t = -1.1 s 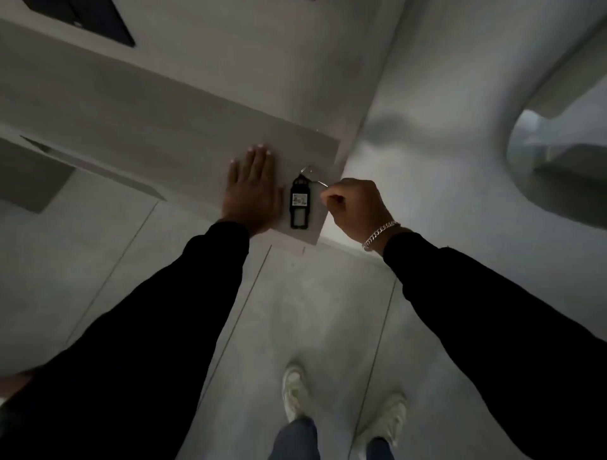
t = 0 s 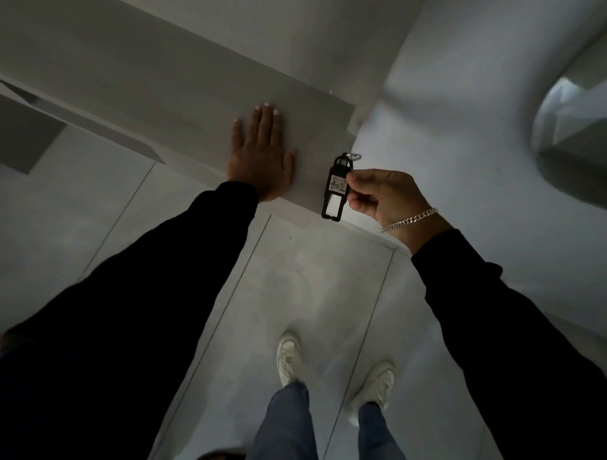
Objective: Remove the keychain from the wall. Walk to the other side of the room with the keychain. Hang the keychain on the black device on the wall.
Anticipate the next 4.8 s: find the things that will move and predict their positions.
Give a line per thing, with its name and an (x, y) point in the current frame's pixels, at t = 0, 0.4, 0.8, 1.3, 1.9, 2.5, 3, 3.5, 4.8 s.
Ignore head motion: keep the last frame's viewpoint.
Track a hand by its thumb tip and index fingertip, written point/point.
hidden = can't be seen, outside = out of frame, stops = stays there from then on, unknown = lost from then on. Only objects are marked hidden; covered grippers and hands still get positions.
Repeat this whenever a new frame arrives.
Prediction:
black keychain with white number label: (338, 185) (464, 231) outside outside hidden hidden hidden hidden hidden
left hand: (291, 151)/(272, 115) (377, 195)/(366, 142) outside unknown
right hand: (347, 181)/(347, 179) (483, 225)/(485, 226) outside outside unknown

